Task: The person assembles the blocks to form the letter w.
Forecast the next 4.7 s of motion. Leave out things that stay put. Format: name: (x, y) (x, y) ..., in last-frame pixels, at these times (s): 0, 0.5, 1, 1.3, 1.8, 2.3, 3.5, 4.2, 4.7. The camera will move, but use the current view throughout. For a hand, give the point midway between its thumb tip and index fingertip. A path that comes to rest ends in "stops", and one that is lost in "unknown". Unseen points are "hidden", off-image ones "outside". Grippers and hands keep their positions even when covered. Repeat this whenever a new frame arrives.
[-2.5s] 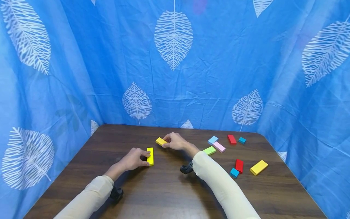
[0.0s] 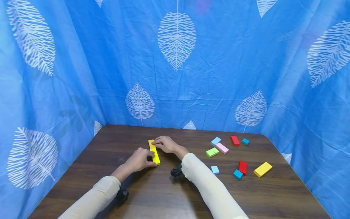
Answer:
left hand: (157, 162) (157, 162) (156, 162) (157, 162) (157, 162) (154, 147) (154, 150) stops
right hand: (154, 145) (154, 145) (152, 145) (152, 145) (154, 143) (165, 136) (195, 145) (210, 156) (217, 171)

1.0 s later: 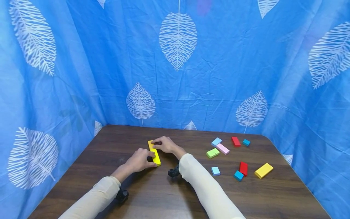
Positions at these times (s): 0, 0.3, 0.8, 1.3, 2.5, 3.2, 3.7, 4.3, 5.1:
small light blue square block: (215, 171) (215, 171) (215, 171) (215, 171) (215, 171) (215, 171) (215, 170) (209, 166) (197, 165)
left hand: (157, 163) (157, 163) (158, 163) (155, 147) (154, 150) stops
right hand: (152, 145) (153, 146) (154, 143) (166, 136) (196, 145) (211, 157) (217, 172) (211, 168) (199, 167)

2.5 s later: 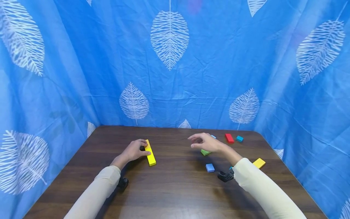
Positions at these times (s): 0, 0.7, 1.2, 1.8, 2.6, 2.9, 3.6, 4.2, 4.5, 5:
small light blue square block: (210, 167) (210, 167) (210, 167) (204, 163) (191, 163) (187, 163) (175, 164) (162, 166) (159, 167) (158, 168)
right hand: (190, 143) (205, 155) (212, 169) (206, 165) (193, 165) (189, 165) (176, 166) (164, 169) (161, 169) (160, 171)

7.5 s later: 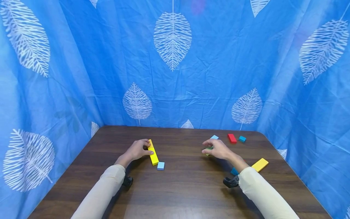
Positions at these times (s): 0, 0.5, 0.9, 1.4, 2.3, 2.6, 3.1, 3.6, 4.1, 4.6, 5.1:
lime green block: (209, 150) (209, 150) (210, 150) (206, 150) (188, 151) (181, 153) (175, 155) (170, 156) stops
right hand: (204, 149) (210, 148) (209, 151) (205, 150) (187, 151) (181, 153) (175, 155) (170, 157) (169, 158) stops

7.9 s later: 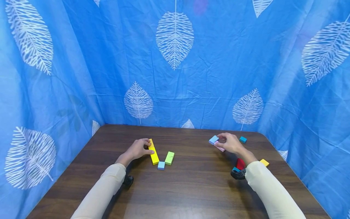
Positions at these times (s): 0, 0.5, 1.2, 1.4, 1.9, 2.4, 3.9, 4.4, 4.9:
pink block: (219, 146) (220, 146) (217, 145) (211, 143) (197, 143) (184, 144) (176, 148) stops
right hand: (218, 141) (221, 147) (218, 146) (212, 144) (198, 144) (186, 144) (177, 144) (179, 148) (176, 147)

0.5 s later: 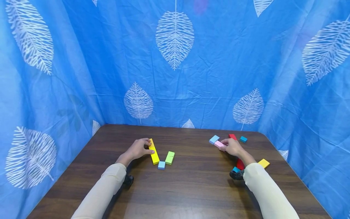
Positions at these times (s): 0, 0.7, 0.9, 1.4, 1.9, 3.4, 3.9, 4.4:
pink block: (220, 145) (217, 145) (212, 143) (197, 143) (185, 144) (176, 148) stops
right hand: (221, 147) (218, 146) (213, 144) (198, 144) (186, 144) (177, 144) (179, 148) (176, 147)

